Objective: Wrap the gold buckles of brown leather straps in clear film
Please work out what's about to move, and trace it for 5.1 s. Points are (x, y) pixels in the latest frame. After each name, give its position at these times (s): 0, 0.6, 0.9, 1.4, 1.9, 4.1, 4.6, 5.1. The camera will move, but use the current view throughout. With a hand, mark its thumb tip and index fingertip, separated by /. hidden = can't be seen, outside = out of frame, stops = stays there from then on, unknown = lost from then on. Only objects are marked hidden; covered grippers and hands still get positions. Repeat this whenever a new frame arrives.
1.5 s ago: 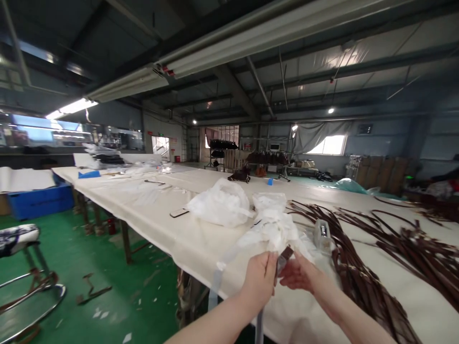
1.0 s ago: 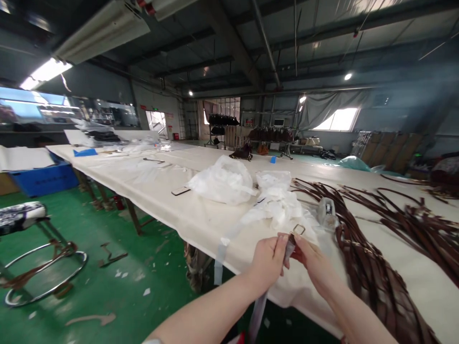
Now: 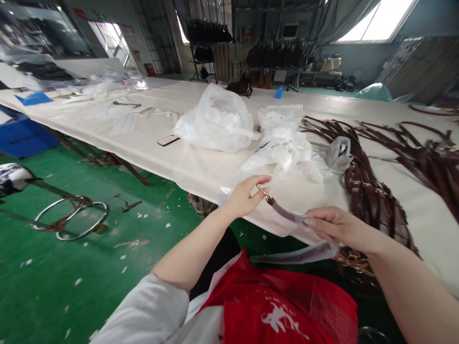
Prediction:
brown leather strap with gold clasp in a film sleeve: (298, 224) (301, 237) (280, 222) (303, 214) (293, 210) (261, 220) (271, 238) (263, 222)
left hand: (270, 193)/(272, 184) (297, 251)/(278, 265) (285, 190)/(288, 200) (293, 220)/(287, 233) (292, 224)/(283, 229) (275, 232)/(275, 218) (272, 207)/(269, 248) (252, 181)/(263, 184)
right hand: (306, 223)/(315, 239) (312, 244)/(300, 231) (274, 247)/(265, 248) (308, 214)/(309, 230) (309, 202)/(315, 218) unknown

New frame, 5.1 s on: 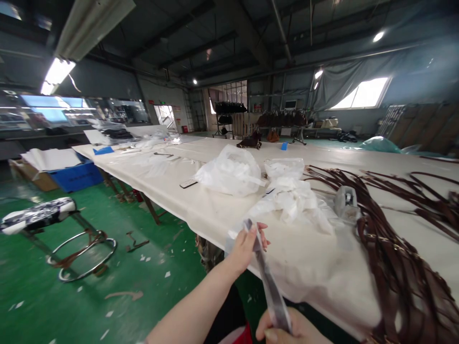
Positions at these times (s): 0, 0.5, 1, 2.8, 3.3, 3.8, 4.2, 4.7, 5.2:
brown leather strap with gold clasp in a film sleeve: (264, 268) (277, 309) (271, 294) hidden (264, 247) (266, 238) stops
pile of white film strips: (291, 200) (291, 200) (291, 200) (291, 200) (293, 201) (272, 194) stops
left hand: (254, 225)/(265, 228) (291, 289)/(287, 342) (261, 252)/(274, 297) unknown
right hand: (267, 333)/(260, 343) (299, 292)/(299, 297) (280, 293)/(270, 286) (318, 254)/(319, 261) (321, 220)/(328, 211) (260, 209)/(266, 203) (311, 221)/(307, 223) (366, 240)/(368, 240) (361, 230)/(369, 231)

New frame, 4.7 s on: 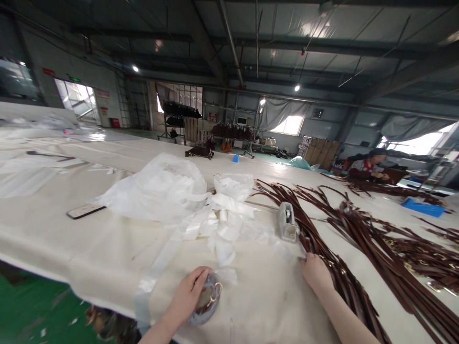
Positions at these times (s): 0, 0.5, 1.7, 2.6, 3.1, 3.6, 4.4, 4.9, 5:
brown leather strap with gold clasp in a film sleeve: (206, 298) (206, 298) (207, 295) (207, 292) outside outside outside outside outside
grey tape dispenser: (288, 223) (288, 223) (283, 224) (262, 248) stops
narrow white paper strip: hidden hidden hidden (309, 277) (310, 291) (287, 255) outside outside outside
left hand: (207, 271)/(212, 275) (207, 272)/(212, 276) (208, 268)/(212, 274) (209, 267)/(212, 271) outside outside outside outside outside
right hand: (305, 261)/(306, 259) (300, 248)/(305, 248) (282, 233)/(289, 236) (315, 295)/(311, 292) (327, 313)/(318, 300) (285, 271)/(287, 274) outside outside outside

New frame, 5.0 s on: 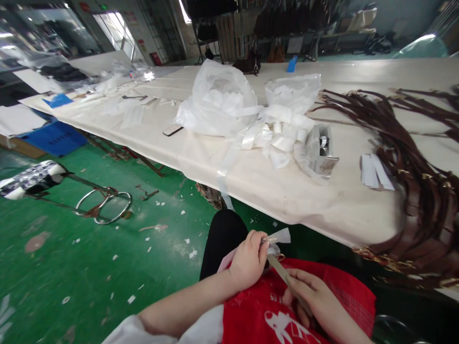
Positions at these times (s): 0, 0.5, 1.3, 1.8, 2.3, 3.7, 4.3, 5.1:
brown leather strap with gold clasp in a film sleeve: (270, 254) (275, 254) (278, 259) (275, 260) (290, 274) (293, 277) (297, 278) (300, 284)
narrow white paper strip: (281, 272) (278, 267) (282, 263) (285, 274) (292, 263) (295, 259) (298, 263) (301, 274)
left hand: (265, 243)/(268, 240) (267, 240)/(270, 244) (273, 245)/(280, 247) (275, 239)/(280, 247) (288, 258)/(291, 259) (294, 256)/(292, 269) (295, 268)/(288, 254) (299, 289)/(291, 287)
right hand: (284, 274)/(279, 281) (275, 259)/(271, 261) (280, 264)/(284, 273) (279, 287)/(278, 263) (292, 254)/(290, 259) (293, 251)/(296, 262) (295, 259)/(297, 264) (298, 276)/(298, 280)

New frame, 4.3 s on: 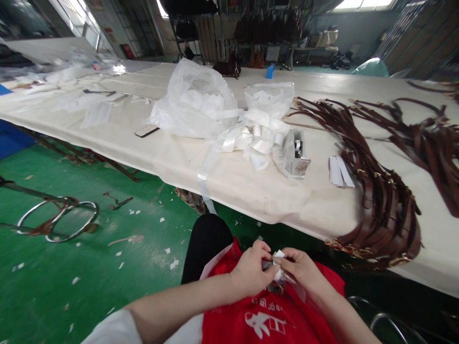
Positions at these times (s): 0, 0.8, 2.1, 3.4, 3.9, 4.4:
brown leather strap with gold clasp in a film sleeve: (277, 278) (280, 284) (265, 266) hidden hidden (265, 229)
narrow white paper strip: (278, 263) (281, 274) (270, 263) hidden hidden (262, 230)
left hand: (275, 268)/(269, 254) (279, 288)/(272, 287) (271, 260)/(276, 259) unknown
right hand: (275, 259)/(278, 263) (278, 276)/(278, 280) (287, 270)/(269, 258) (311, 159)/(306, 160) (303, 163)/(304, 166) (305, 176)/(303, 181)

